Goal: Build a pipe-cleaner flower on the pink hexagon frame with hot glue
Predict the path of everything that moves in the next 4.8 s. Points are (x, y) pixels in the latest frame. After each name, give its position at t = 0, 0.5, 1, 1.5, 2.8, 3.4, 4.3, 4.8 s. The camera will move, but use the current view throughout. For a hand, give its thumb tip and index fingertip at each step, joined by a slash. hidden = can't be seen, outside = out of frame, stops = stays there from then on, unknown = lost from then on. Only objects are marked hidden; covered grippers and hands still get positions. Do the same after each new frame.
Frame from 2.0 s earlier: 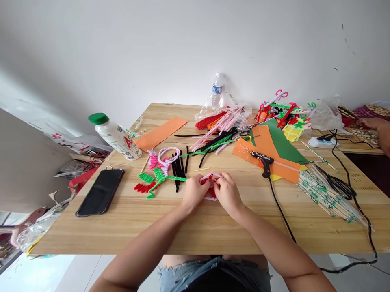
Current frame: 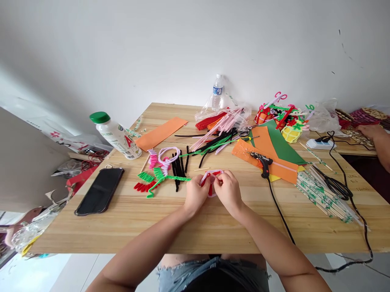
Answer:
left hand: (210, 177)/(208, 184) (210, 184)/(209, 172) (209, 182)/(212, 172) (210, 181)/(210, 174) (209, 182)/(211, 176) (210, 182)/(214, 178) (212, 180)/(213, 177) (211, 180)/(210, 176)

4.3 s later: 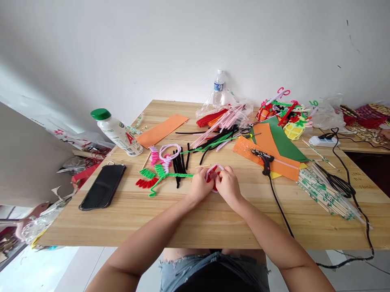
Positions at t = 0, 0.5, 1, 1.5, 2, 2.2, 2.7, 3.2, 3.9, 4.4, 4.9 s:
left hand: (212, 177)/(214, 174) (212, 177)/(211, 173) (207, 179)/(209, 179) (208, 175)/(208, 178) (209, 176)/(208, 178) (208, 175)/(210, 177) (208, 176)/(208, 179) (210, 181)/(213, 176) (207, 182)/(213, 178) (209, 181)/(214, 174) (209, 181)/(214, 170)

